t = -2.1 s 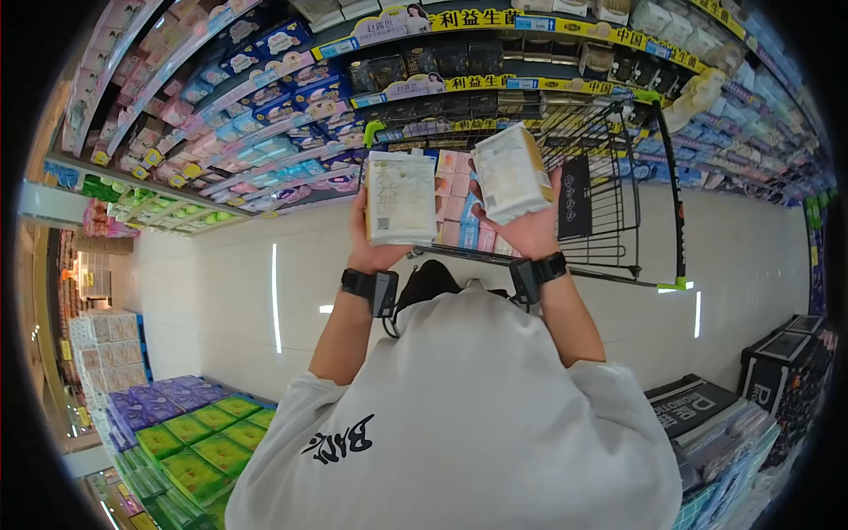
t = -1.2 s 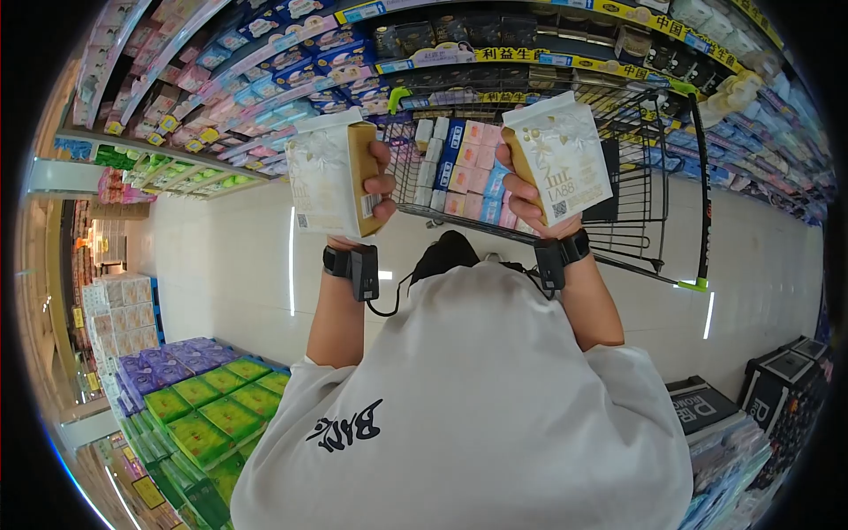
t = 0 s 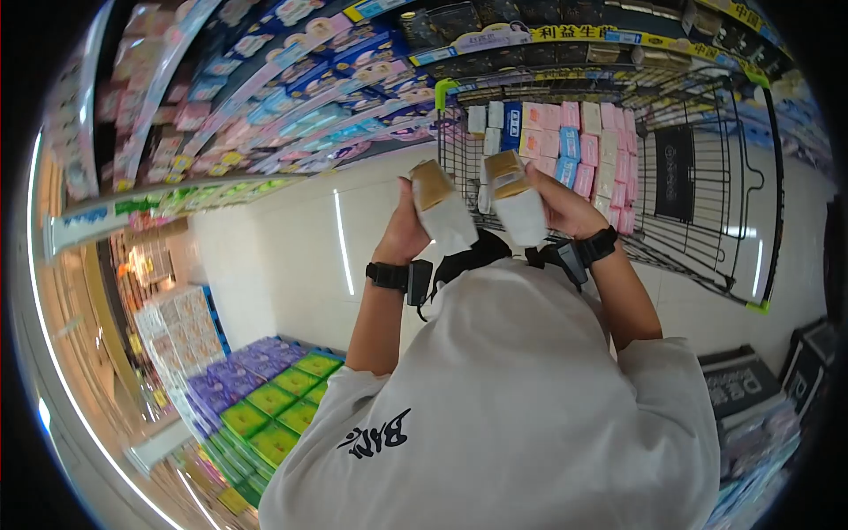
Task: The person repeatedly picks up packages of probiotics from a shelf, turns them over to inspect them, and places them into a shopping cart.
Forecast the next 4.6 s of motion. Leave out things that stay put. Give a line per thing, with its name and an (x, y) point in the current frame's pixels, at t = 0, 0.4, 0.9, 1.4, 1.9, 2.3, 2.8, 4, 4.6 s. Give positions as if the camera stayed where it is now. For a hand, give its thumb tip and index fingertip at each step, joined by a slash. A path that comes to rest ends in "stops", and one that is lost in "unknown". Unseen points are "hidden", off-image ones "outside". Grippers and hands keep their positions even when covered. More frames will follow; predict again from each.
white pack with gold side: (441, 207) (431, 162) (484, 128) (471, 150) (473, 148) (476, 148) (474, 145) (471, 172) (471, 172)
white pack with gold side: (514, 197) (485, 180) (488, 159) (470, 170) (469, 174) (473, 171) (474, 173) (474, 144) (474, 144)
left hand: (400, 178)/(452, 180) (420, 143)/(439, 135) (472, 113)/(489, 115) (475, 135)/(482, 140) (466, 144)/(475, 139) (477, 156)/(475, 147) (474, 168)/(471, 166) (486, 254)/(460, 211) (501, 242)/(472, 214)
right hand: (532, 163)/(500, 176) (495, 173)/(501, 162) (485, 177)/(506, 174) (469, 177)/(475, 178) (467, 181)/(477, 181) (479, 184)/(482, 185) (458, 167)/(464, 172) (646, 355)/(651, 341) (702, 249)/(704, 237)

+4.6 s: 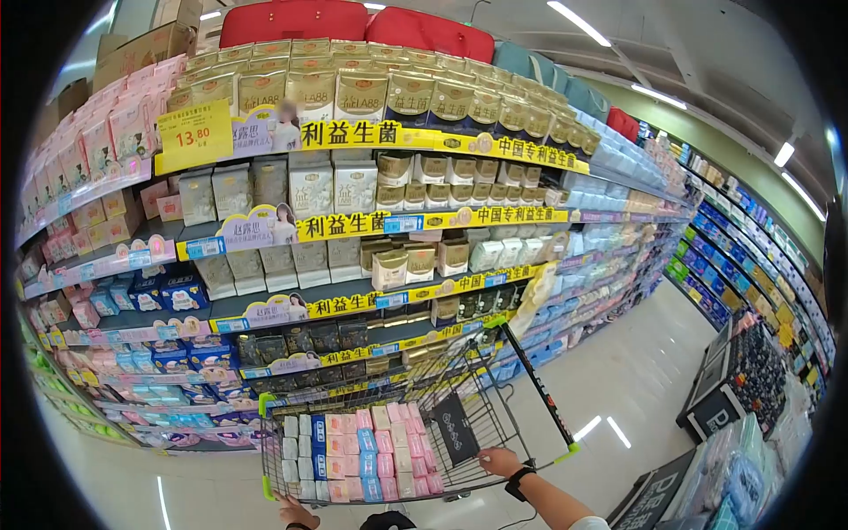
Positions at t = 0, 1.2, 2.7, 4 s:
wire shopping cart: (398, 437) (436, 436) stops
small gold and white pack: hidden hidden (430, 230) (622, 374)
left hand: (316, 511)/(289, 492) (369, 361)/(358, 356) (401, 209)/(400, 196) (619, 389)/(612, 376)
right hand: (478, 460)/(477, 453) (499, 368)/(490, 366) (442, 242)/(446, 220) (634, 375)/(629, 370)

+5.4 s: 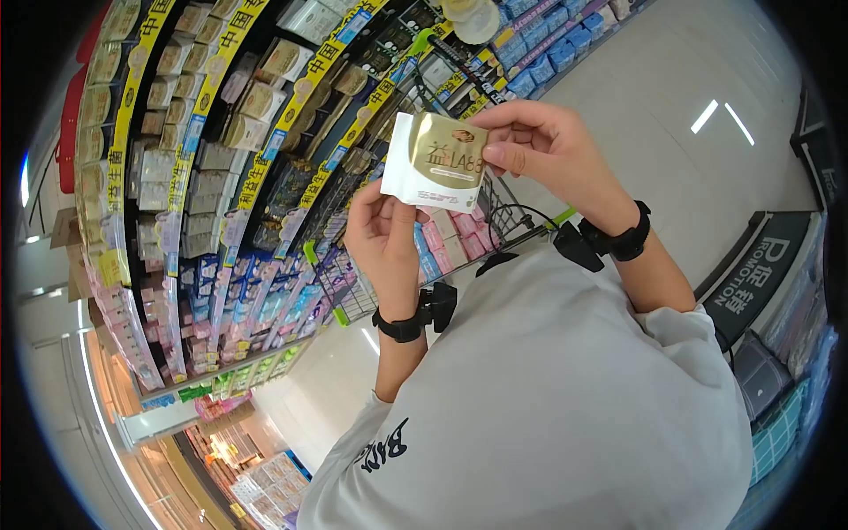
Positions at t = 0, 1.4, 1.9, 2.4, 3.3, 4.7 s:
small gold and white pack: (436, 162) (459, 168) (446, 168) (419, 169) (442, 201) (428, 154)
left hand: (406, 195)/(389, 178) (426, 185)/(441, 198) (402, 181)/(419, 187) (392, 189)/(397, 178) (408, 201)/(437, 190) (424, 160)/(429, 162)
right hand: (488, 150)/(472, 130) (472, 120)/(494, 145) (464, 124)/(483, 154) (449, 170)/(458, 154) (451, 185)/(445, 177) (427, 169)/(433, 160)

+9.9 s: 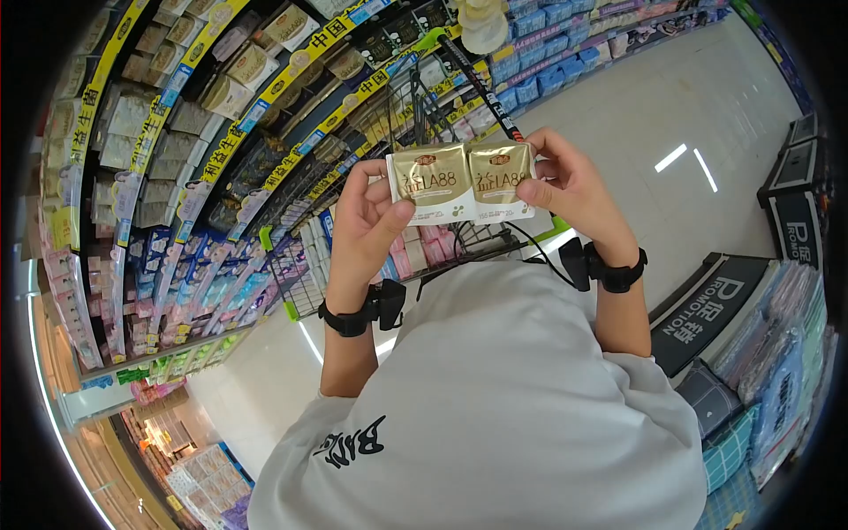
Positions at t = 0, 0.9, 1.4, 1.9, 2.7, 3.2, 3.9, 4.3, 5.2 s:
small gold and white pack: (432, 185) (454, 216) (451, 190) (439, 179) (424, 173) (453, 176) (512, 199) (530, 226) (390, 186)
small gold and white pack: (502, 180) (513, 201) (507, 187) (502, 168) (494, 160) (496, 152) (530, 149) (545, 162) (451, 164)
left hand: (410, 199)/(398, 168) (418, 176)/(451, 220) (419, 182)/(428, 172) (420, 188)/(416, 157) (384, 178)/(413, 156) (478, 210)/(423, 143) (494, 231)/(513, 190) (499, 245)/(515, 202) (369, 186)/(409, 177)
right hand: (516, 189)/(521, 161) (525, 151)/(529, 204) (527, 155)/(519, 181) (526, 158)/(515, 154) (533, 147)/(508, 141) (516, 166)/(504, 145) (548, 165)/(541, 128) (567, 176)/(555, 134) (468, 143)/(439, 160)

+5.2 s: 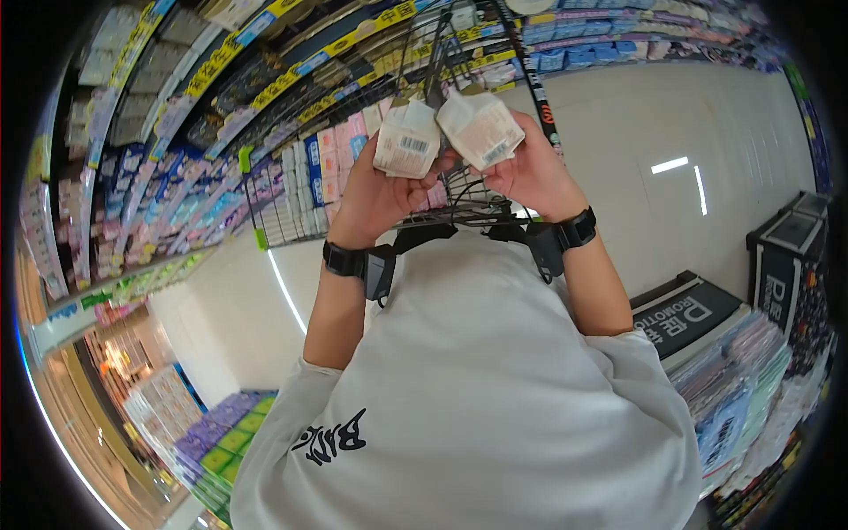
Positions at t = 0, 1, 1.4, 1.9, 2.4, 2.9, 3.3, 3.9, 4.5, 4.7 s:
small gold and white pack: (407, 138) (390, 104) (417, 106) (418, 110) stops
small gold and white pack: (480, 127) (411, 139) (424, 129) stops
left hand: (379, 131)/(428, 130) (379, 104)/(397, 94) (408, 108)/(421, 94) (410, 122)/(416, 118) (367, 111)/(374, 111) (220, 118)/(224, 110) (208, 185)/(207, 175) (130, 327)/(122, 301) unknown
right hand: (508, 112)/(467, 118) (403, 144)/(426, 139) (413, 130)/(439, 132) (422, 131)/(425, 129) (425, 140)/(423, 142) (441, 63)/(442, 63) (239, 31)/(195, 24) unknown

